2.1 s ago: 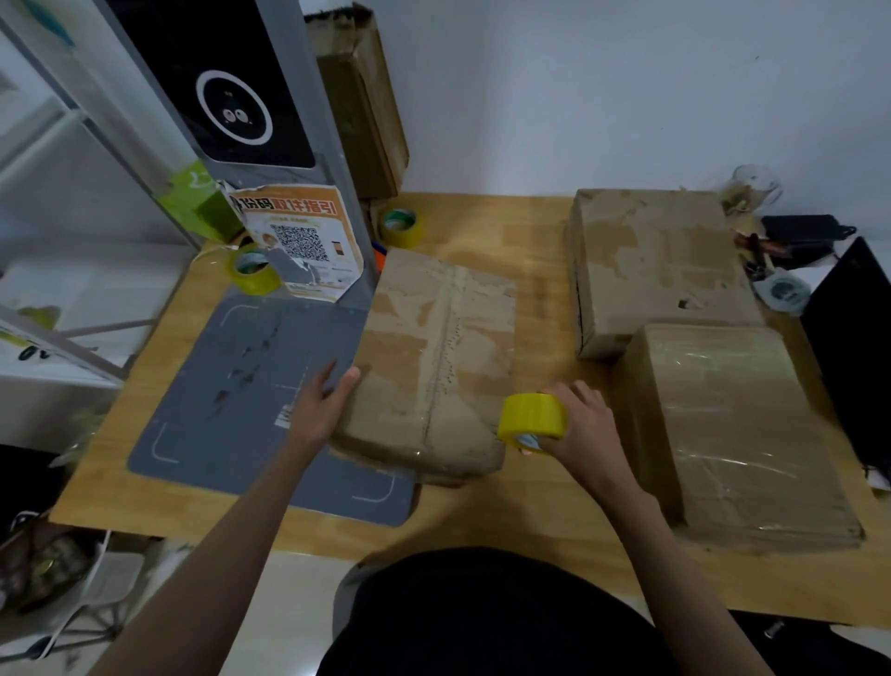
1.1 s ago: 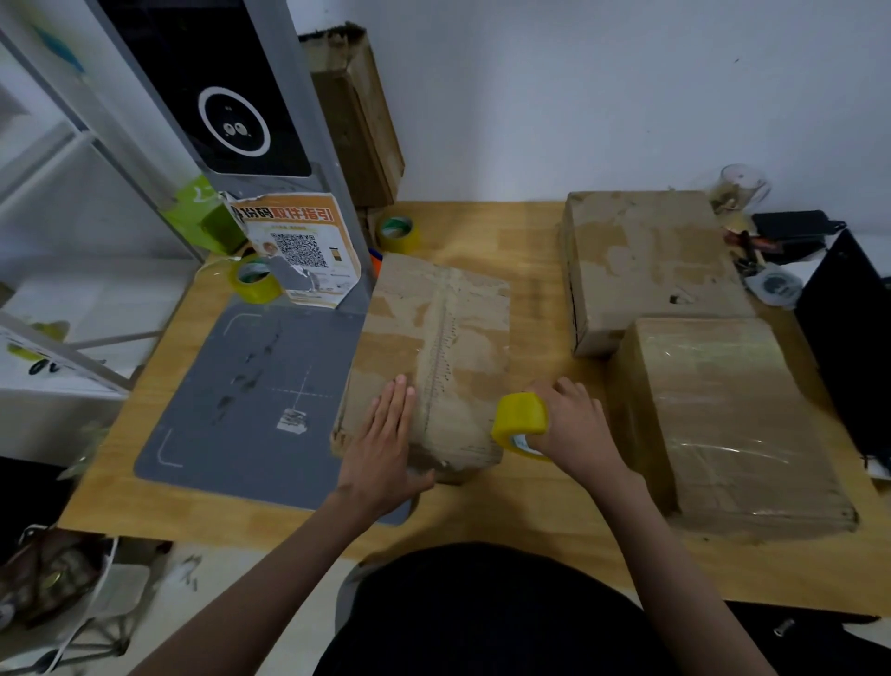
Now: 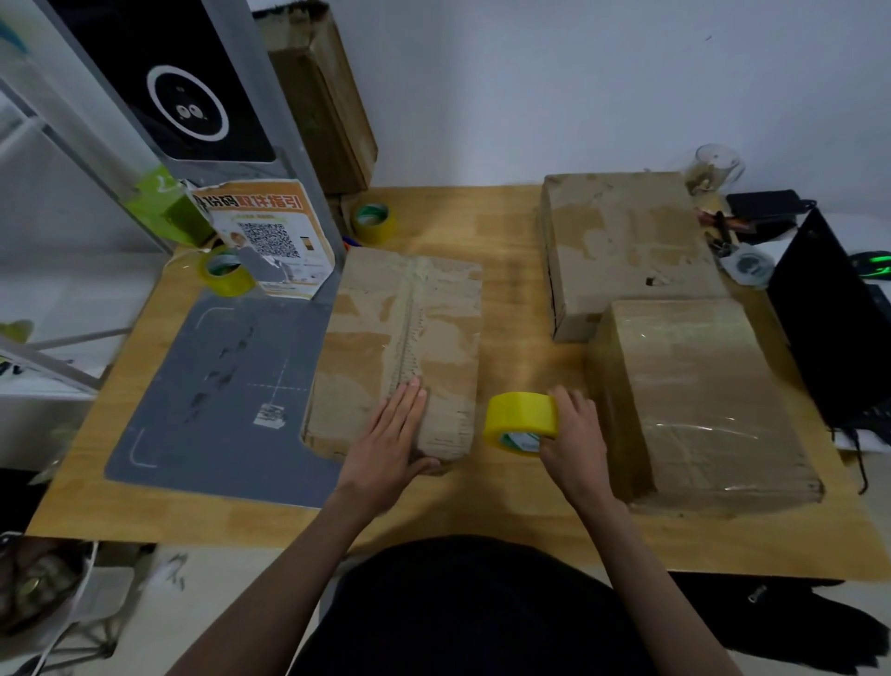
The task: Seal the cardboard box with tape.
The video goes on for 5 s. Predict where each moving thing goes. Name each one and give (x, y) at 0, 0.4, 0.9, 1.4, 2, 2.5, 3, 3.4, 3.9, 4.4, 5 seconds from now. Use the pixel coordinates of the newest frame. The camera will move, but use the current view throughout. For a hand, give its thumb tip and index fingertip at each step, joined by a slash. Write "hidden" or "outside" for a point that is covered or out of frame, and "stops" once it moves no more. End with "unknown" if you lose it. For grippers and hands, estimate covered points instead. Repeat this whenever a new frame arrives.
cardboard box with white label: (398, 355) (398, 355) (390, 355) (418, 326) (433, 307) (439, 318) (449, 339) (450, 340) (456, 341) (459, 338) (448, 341)
yellow tape roll: (521, 420) (511, 424) (500, 421) (515, 335) (427, 358) (445, 358) (576, 337) (569, 351) (554, 367) (565, 383) (547, 399)
left hand: (440, 458)/(418, 390) (441, 454)/(419, 390) (344, 385)/(331, 390) (344, 368)/(355, 379) (399, 377)/(397, 325) (452, 426)/(416, 338) (447, 415)/(430, 359) (424, 379)/(422, 369) (416, 388)/(447, 348) (456, 381)/(443, 330) (429, 374)/(426, 385)
right hand: (536, 431)/(545, 405) (536, 440)/(535, 412) (523, 435)/(521, 408) (534, 338)/(547, 288) (451, 354)/(446, 310) (460, 362)/(470, 319) (621, 345)/(589, 291) (609, 360)/(578, 312) (585, 369)/(557, 327) (595, 392)/(576, 343) (548, 409)/(579, 376)

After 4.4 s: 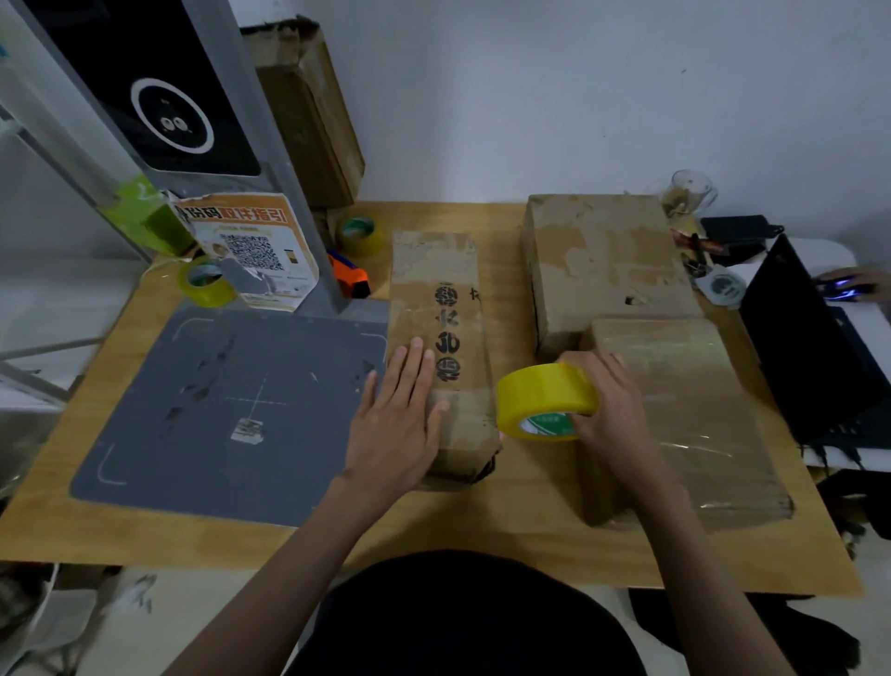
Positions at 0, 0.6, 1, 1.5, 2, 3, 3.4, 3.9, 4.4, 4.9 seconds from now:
cardboard box with white label: (441, 357) (431, 359) (376, 352) (380, 376) (379, 380) (384, 384) (385, 381) stops
yellow tape roll: (546, 401) (528, 417) (439, 374) (364, 441) (452, 330) (465, 378) (471, 375) (481, 381) stops
left hand: (438, 399)/(425, 347) (411, 392)/(409, 402) (328, 416)/(351, 420) (351, 421)/(331, 385) (345, 420)/(326, 385) (375, 451)/(347, 398) (381, 455)/(356, 382) (391, 456)/(425, 399) (399, 449)/(419, 403) (433, 468)/(421, 401)
right hand: (575, 410)/(556, 362) (530, 426)/(560, 393) (465, 382)/(484, 339) (383, 450)/(370, 400) (480, 334)/(433, 283) (502, 374)/(450, 336) (505, 372)/(454, 338) (505, 382)/(463, 347) (517, 390)/(469, 353) (510, 386)/(470, 352)

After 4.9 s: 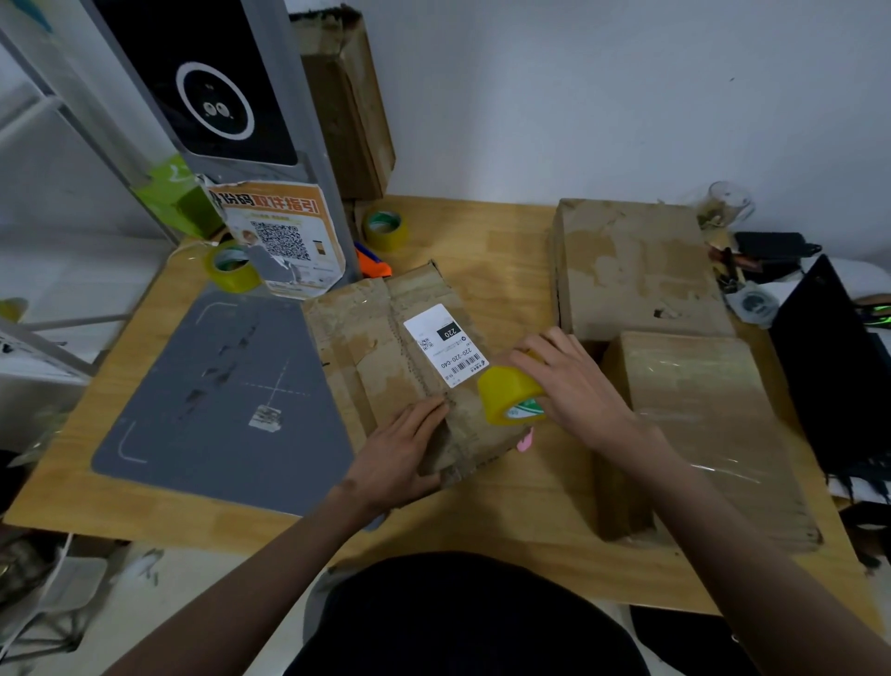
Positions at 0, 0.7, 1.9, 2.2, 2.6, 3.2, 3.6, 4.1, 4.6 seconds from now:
cardboard box with white label: (409, 376) (413, 375) (411, 367) (419, 363) (412, 345) stops
yellow tape roll: (511, 393) (524, 387) (555, 397) (541, 410) (530, 402) (517, 400) stops
small pink cutter: (525, 440) (525, 440) (525, 440) (525, 440) (525, 440) (538, 444) (546, 446) (547, 437) (549, 426)
left hand: (451, 471)/(442, 402) (470, 488)/(461, 415) (423, 486)/(434, 403) (483, 435)/(468, 407) (523, 414)/(500, 386) (509, 404)/(484, 387) (499, 386)/(489, 386) (495, 381)/(491, 385) (504, 402)/(495, 394)
right hand: (534, 395)/(498, 358) (541, 389)/(545, 334) (578, 401)/(574, 379) (559, 422)/(558, 396) (549, 414)/(549, 391) (521, 438)/(529, 430) (547, 446)/(546, 441) (522, 387)/(535, 404) (555, 426)/(533, 424)

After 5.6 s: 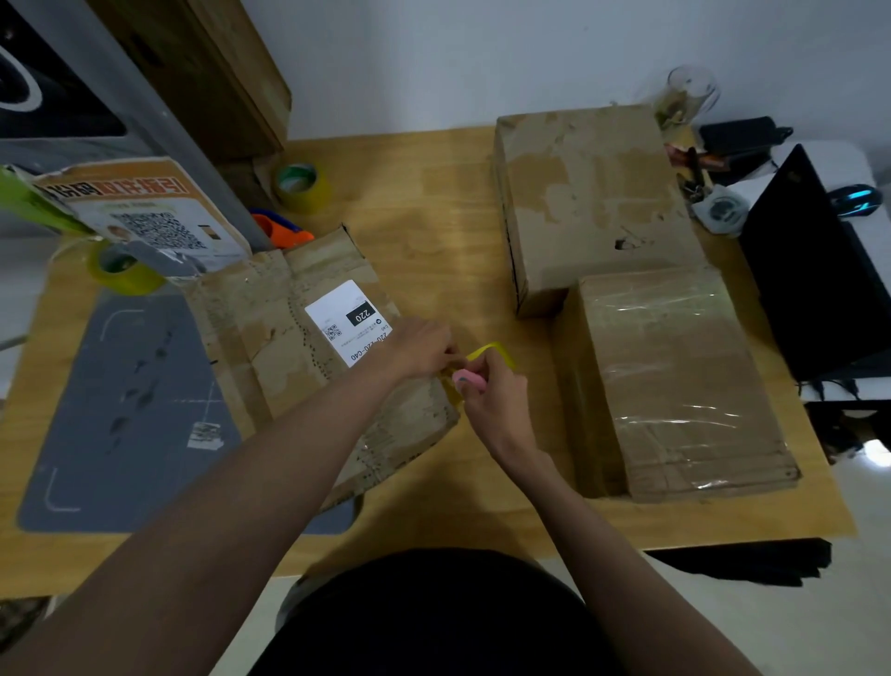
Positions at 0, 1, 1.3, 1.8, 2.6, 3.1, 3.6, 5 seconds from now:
yellow tape roll: (480, 362) (483, 364) (476, 372) (470, 374) (491, 358) (504, 342) (466, 376) (483, 348)
small pink cutter: (469, 379) (467, 393) (488, 428) (483, 416) stops
left hand: (462, 356)/(440, 367) (463, 355)/(443, 362) (472, 363)/(430, 359) (469, 365)/(427, 362) (444, 345)/(452, 348) (477, 334)/(472, 336) (444, 344)/(448, 349) (448, 343)/(416, 321)
right hand: (463, 380)/(470, 381) (470, 391)/(467, 388) (485, 432)/(484, 430) (491, 354)/(475, 367) (515, 355)/(499, 360) (511, 345)/(485, 340) (466, 397)/(488, 356) (478, 376)/(491, 314)

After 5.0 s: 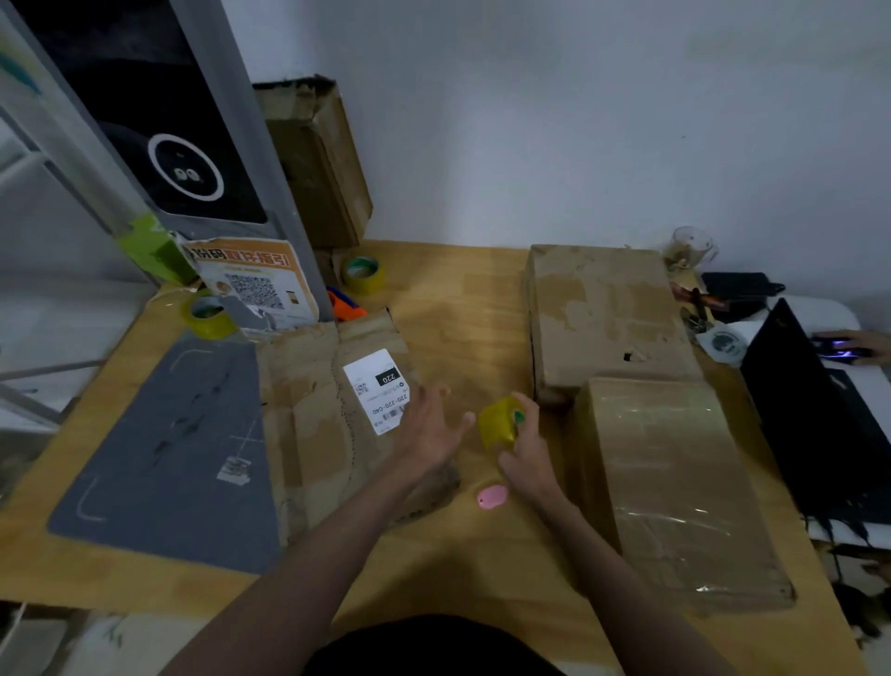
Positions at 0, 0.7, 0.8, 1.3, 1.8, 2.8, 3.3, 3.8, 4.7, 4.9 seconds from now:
cardboard box with white label: (354, 424) (364, 434) (368, 433) (373, 442) (369, 442) (361, 424) (340, 396) (358, 414) (364, 411) (373, 423)
yellow tape roll: (501, 424) (482, 428) stops
left hand: (473, 413)/(447, 391) (319, 340)/(292, 332) (331, 328)/(308, 314) (299, 346)/(261, 324) (290, 347)/(285, 352) (309, 477)/(294, 472) (276, 465)/(292, 474) (275, 462)/(287, 466) (289, 461)/(295, 466) (289, 445)/(277, 468)
right hand: (493, 449)/(512, 395) (411, 332)/(424, 307) (366, 311)/(372, 289) (354, 310)/(374, 290) (375, 313)/(381, 335) (401, 435)/(440, 405) (359, 375)/(374, 347) (425, 367)/(454, 366) (410, 363)/(425, 384) (440, 402)/(416, 417)

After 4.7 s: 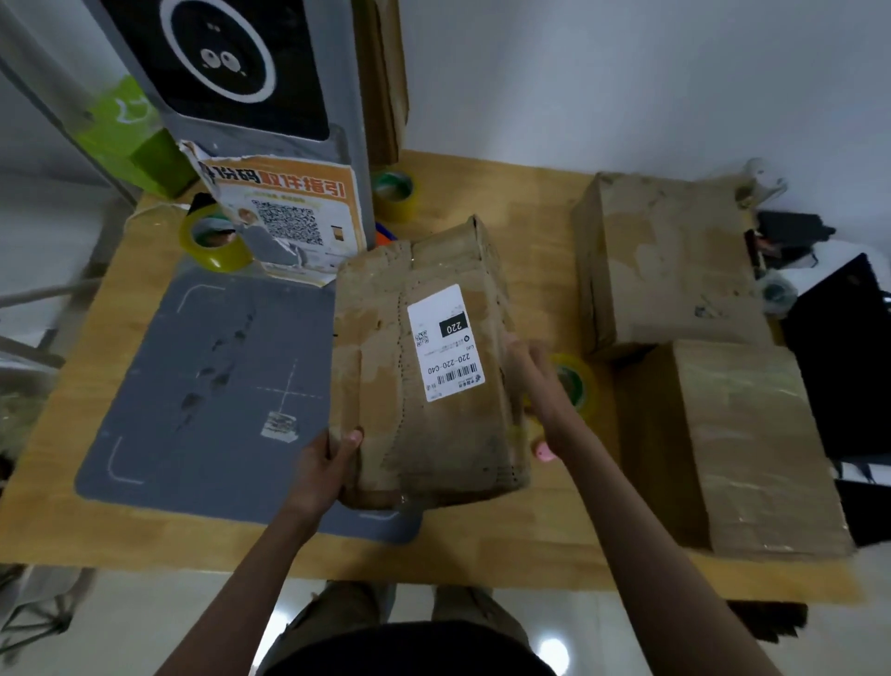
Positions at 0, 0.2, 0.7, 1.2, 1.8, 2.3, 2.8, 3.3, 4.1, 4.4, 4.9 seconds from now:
cardboard box with white label: (423, 369) (438, 383) (489, 355) (476, 354) (474, 359) (504, 366) (566, 381) (561, 378) (535, 360) (479, 359) (473, 337)
left hand: (356, 430)/(355, 430) (362, 419)/(348, 440) (490, 370)/(428, 326) (422, 316)/(398, 318) (499, 205)/(452, 213) (470, 234)/(487, 235) (606, 228)/(594, 215) (510, 302)/(509, 303) (604, 336)/(543, 247) (527, 339)/(452, 261) (458, 290)/(416, 274)
right hand: (507, 333)/(504, 347) (531, 372)/(493, 383) (543, 409)/(529, 427) (540, 394)/(540, 412) (519, 250)/(550, 236) (564, 257)/(600, 238) (594, 241)/(677, 246) (615, 248)/(685, 244) (639, 273)/(649, 279) (554, 331)/(527, 319) (564, 361)/(531, 385)

